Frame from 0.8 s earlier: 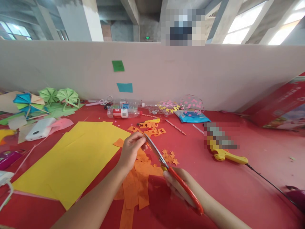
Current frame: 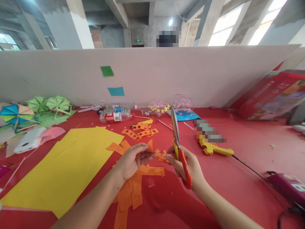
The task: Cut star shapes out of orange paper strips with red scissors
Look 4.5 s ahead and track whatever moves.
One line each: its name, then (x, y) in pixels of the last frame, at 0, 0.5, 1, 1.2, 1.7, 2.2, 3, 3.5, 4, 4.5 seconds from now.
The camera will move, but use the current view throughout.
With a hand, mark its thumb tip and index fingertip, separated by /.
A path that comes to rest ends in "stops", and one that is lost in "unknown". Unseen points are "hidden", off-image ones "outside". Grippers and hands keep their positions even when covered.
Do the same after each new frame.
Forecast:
red-handled scissors: (180, 150) (180, 148) (178, 148) (177, 149) (165, 160) (164, 164) stops
orange paper strip with star cutouts: (152, 149) (167, 146) (166, 146) (164, 148) (134, 134) (138, 133) (136, 135) stops
left hand: (147, 147)/(148, 148) (157, 150)/(154, 155) (157, 154)/(157, 155) (160, 151)/(157, 156) (136, 138)/(131, 142) (136, 138)/(134, 143) (136, 139)/(133, 145) (135, 138)/(129, 146) stops
right hand: (163, 155)/(169, 156) (171, 155)/(173, 158) (171, 154)/(173, 157) (168, 155)/(171, 158) (155, 166)/(169, 170) (153, 172)/(170, 176) (154, 167)/(165, 178) stops

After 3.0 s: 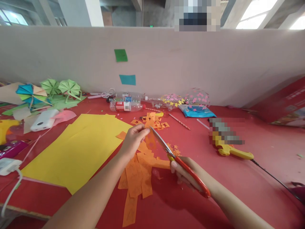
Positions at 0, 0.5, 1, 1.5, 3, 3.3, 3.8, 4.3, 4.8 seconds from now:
orange paper strip with star cutouts: (150, 126) (150, 125) (149, 124) (149, 124) (153, 129) (155, 131) (154, 131) (155, 131) (147, 125)

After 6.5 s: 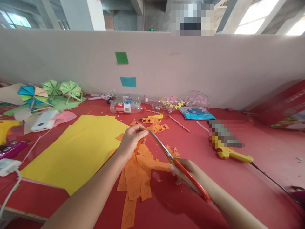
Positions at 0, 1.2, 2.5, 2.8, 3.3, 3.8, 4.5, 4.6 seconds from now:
orange paper strip with star cutouts: (142, 139) (143, 135) (141, 137) (140, 137) (141, 137) (152, 133) stops
right hand: (164, 166)/(179, 175) (166, 163)/(175, 176) (165, 165)/(178, 177) (164, 165)/(178, 177) (165, 163)/(177, 176) (167, 163)/(173, 177) stops

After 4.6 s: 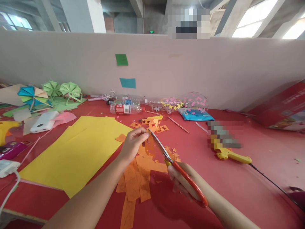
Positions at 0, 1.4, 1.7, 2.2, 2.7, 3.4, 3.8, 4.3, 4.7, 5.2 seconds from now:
red-handled scissors: (174, 164) (175, 163) (175, 164) (175, 164) (180, 161) (176, 161) (174, 164) stops
orange paper strip with star cutouts: (151, 134) (146, 132) (146, 132) (146, 131) (149, 129) (141, 129) (138, 127) (138, 125) stops
left hand: (148, 133)/(147, 141) (146, 129)/(145, 133) (146, 131)/(146, 134) (147, 131)/(147, 134) (146, 131)/(147, 135) (149, 130)/(151, 141) (146, 130)/(147, 138) (146, 130)/(145, 135) stops
right hand: (165, 164)/(173, 179) (166, 166)/(176, 177) (166, 166)/(176, 177) (165, 163)/(176, 177) (175, 155)/(178, 176) (168, 159)/(177, 175) (164, 164)/(175, 177) (167, 165)/(174, 179) (164, 164)/(174, 179) (163, 165)/(177, 178)

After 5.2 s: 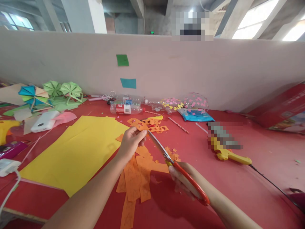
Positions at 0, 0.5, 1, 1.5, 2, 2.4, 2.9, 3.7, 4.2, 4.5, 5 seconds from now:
orange paper strip with star cutouts: (138, 125) (138, 125) (135, 129) (136, 135) (136, 136) (136, 134) (144, 126) (147, 123) stops
left hand: (146, 130)/(144, 137) (146, 131)/(144, 137) (146, 132)/(145, 141) (149, 134)/(148, 144) (149, 134)/(149, 144) (149, 134)/(148, 144) (144, 131)/(144, 136) (146, 131)/(144, 138) stops

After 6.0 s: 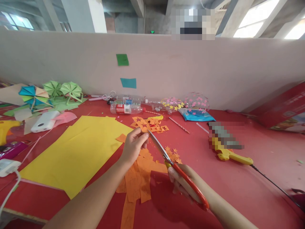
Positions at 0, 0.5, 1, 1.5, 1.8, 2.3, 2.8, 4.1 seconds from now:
orange paper strip with star cutouts: (142, 125) (143, 126) (148, 125) (154, 124) (157, 131) (158, 132) (158, 133) (152, 125)
left hand: (148, 134)/(143, 142) (148, 135)/(146, 141) (147, 134)/(145, 140) (148, 132)/(147, 137) (145, 131)/(144, 137) (146, 132)/(145, 139) stops

